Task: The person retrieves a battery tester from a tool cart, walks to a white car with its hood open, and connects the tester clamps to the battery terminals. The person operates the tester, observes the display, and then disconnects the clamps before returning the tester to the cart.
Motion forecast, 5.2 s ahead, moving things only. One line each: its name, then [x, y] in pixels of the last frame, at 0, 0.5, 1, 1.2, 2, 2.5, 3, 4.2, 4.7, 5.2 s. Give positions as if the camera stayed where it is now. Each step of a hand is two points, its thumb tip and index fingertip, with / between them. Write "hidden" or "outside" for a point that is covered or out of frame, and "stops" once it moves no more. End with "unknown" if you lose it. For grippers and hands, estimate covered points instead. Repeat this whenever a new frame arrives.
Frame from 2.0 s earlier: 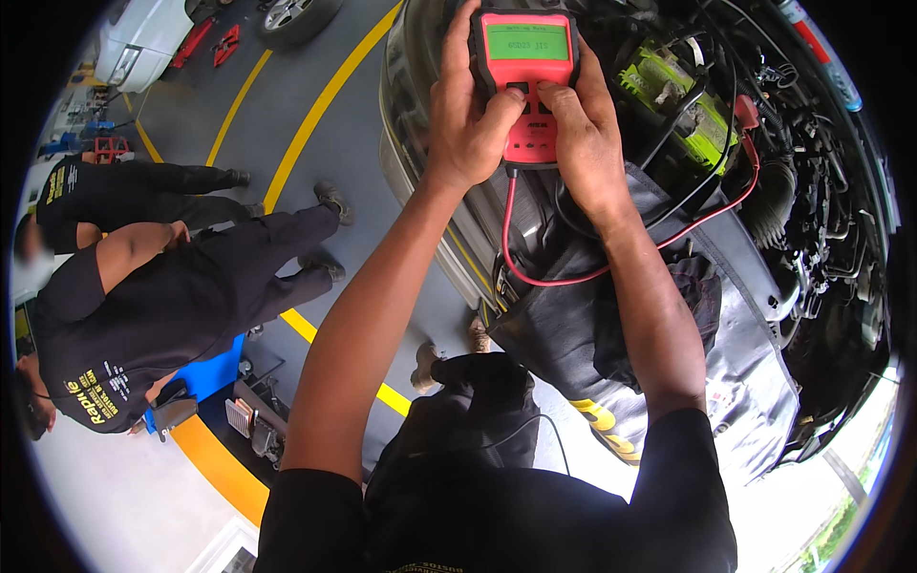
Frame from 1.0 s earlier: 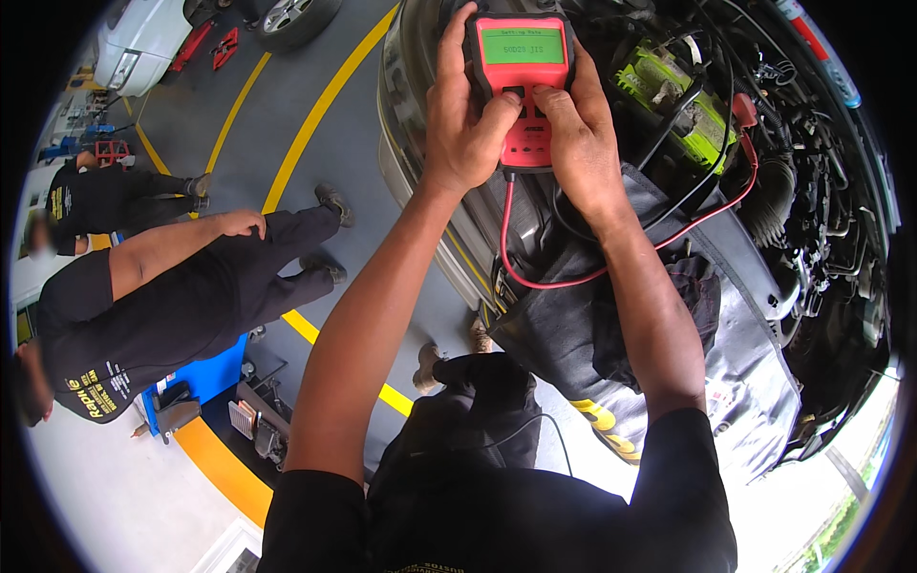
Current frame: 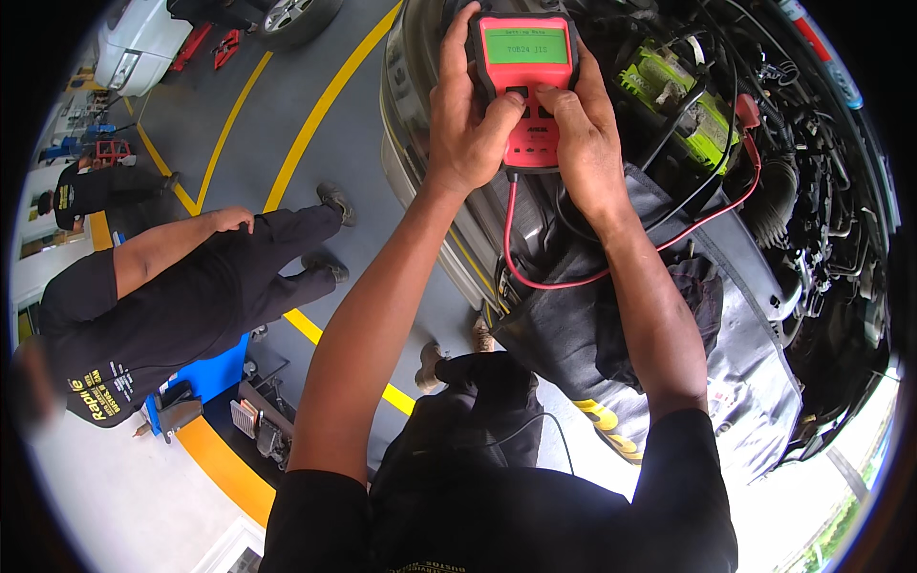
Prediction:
red battery tester: [527, 90] [527, 90] [527, 90] [528, 91] [525, 90] [517, 88] [510, 85] [504, 81] stops
right hand: [548, 87]/[560, 35] [550, 82]/[563, 32] [546, 84]/[561, 34] [548, 83]/[562, 33] [545, 83]/[557, 33] [529, 83]/[554, 35] [527, 91]/[557, 46] stops

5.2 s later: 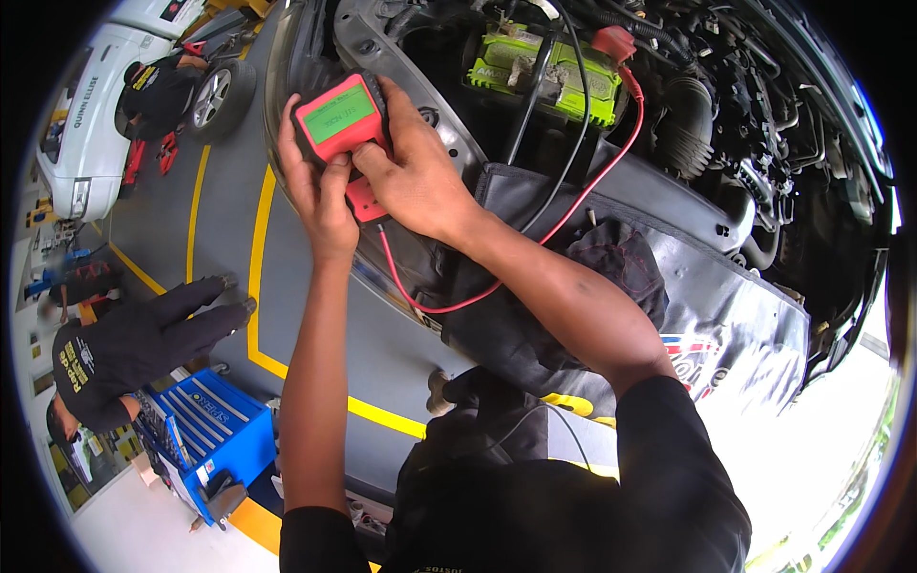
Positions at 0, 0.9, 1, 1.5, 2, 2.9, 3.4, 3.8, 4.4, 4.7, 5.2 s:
right hand: [360, 152]/[391, 88] [366, 143]/[391, 84] stops

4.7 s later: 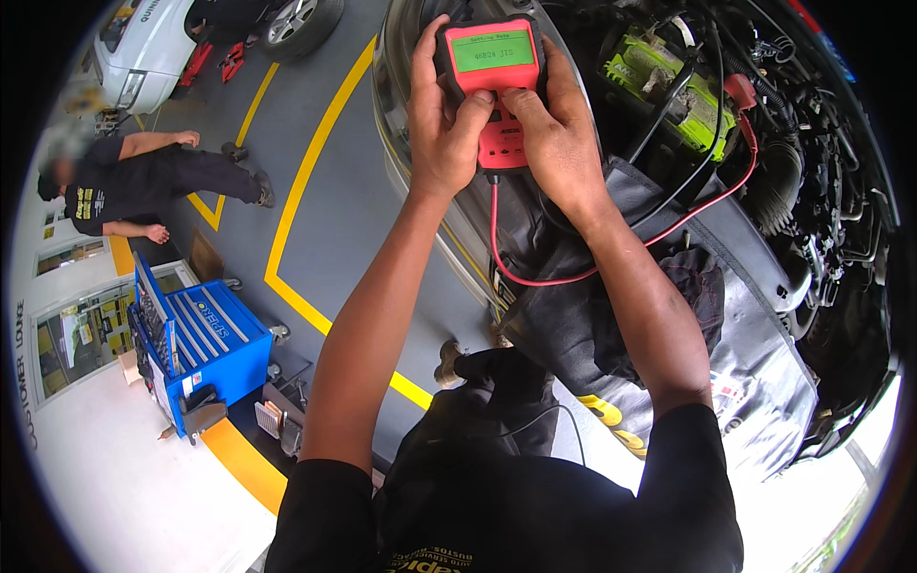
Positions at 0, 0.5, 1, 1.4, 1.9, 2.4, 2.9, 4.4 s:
red battery tester: [496, 92] [496, 90] [495, 91] [494, 92] [485, 90] [492, 89] [491, 89] [518, 80]

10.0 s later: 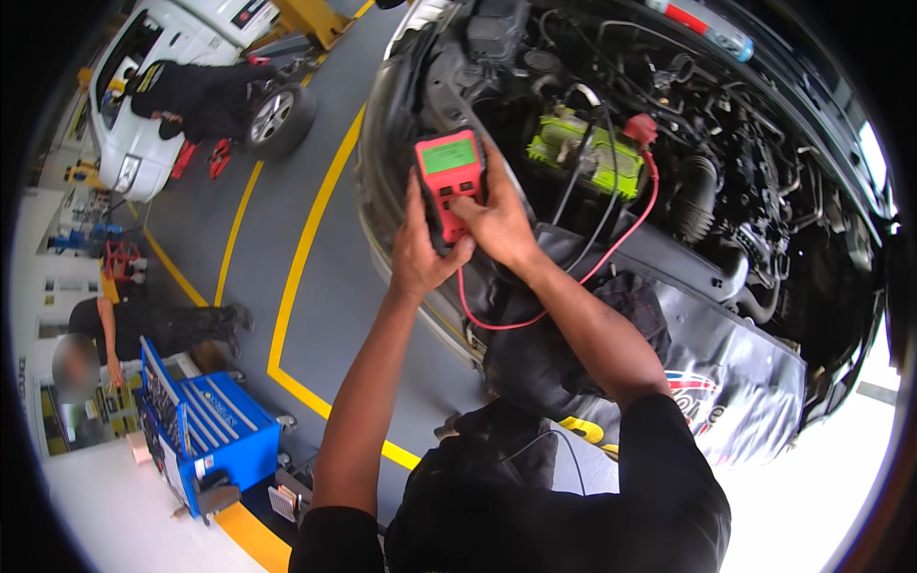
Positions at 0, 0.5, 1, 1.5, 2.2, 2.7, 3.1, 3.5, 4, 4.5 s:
red battery tester: [453, 183] [454, 185] [455, 184] [456, 184] [455, 184] [453, 184] [452, 184] [440, 184] [429, 183] [417, 167]
black tester clamp: [582, 93] [582, 93] [582, 93] [582, 93] [582, 93] [582, 93] [582, 93] [582, 93] [556, 90] [597, 139]
left hand: [477, 239]/[411, 168] [477, 238]/[414, 166] [478, 238]/[413, 167] [478, 236]/[413, 166] [476, 234]/[414, 165] [476, 234]/[415, 165] [466, 229]/[410, 166] [443, 213]/[395, 168] [431, 213]/[392, 175] [396, 201]/[421, 179]
right hand: [453, 202]/[481, 143] [456, 201]/[485, 140] [458, 201]/[485, 140] [458, 200]/[484, 139] [458, 199]/[483, 139] [457, 199]/[483, 138] [454, 202]/[481, 139] [481, 168]/[502, 119] [576, 121]/[571, 113] [579, 142]/[596, 125]

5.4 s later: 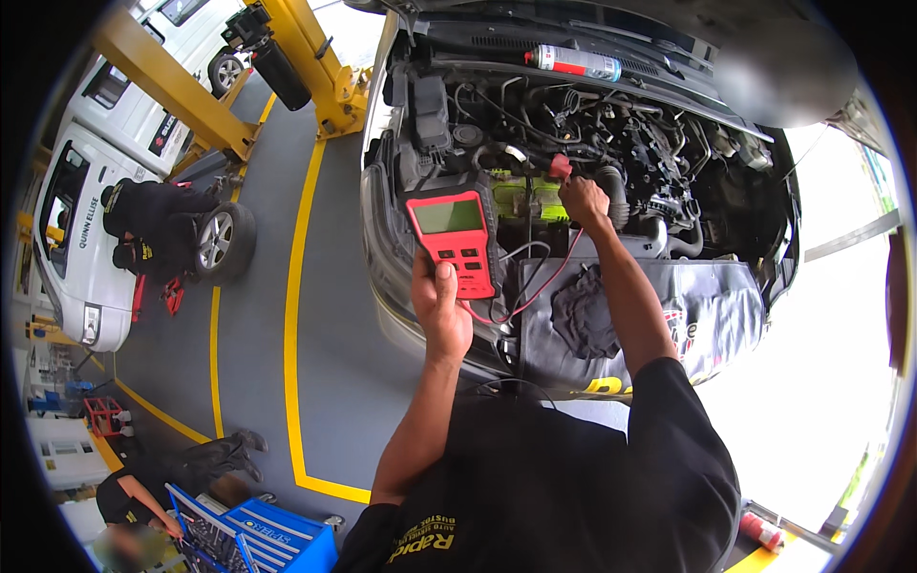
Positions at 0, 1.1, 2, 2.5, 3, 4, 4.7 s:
red battery tester: [454, 245] [438, 302] [466, 290] [513, 313] [506, 307] [457, 264] [477, 269]
black tester clamp: hidden hidden hidden [478, 257] [473, 263] [491, 159] [511, 158]
red tester clamp: [567, 183] [596, 238] [574, 181] [567, 186] stops
left hand: [441, 262]/[443, 236] [423, 320]/[431, 292] [461, 313]/[454, 279] [488, 339]/[493, 293] [463, 329]/[469, 285] [472, 277]/[448, 266] [472, 289]/[463, 265]
right hand: [562, 182]/[571, 191] [590, 239]/[600, 243] [572, 186]/[575, 191] [494, 286]/[485, 288] [506, 267]/[486, 266] [514, 176]/[515, 175] [495, 289]/[498, 242]

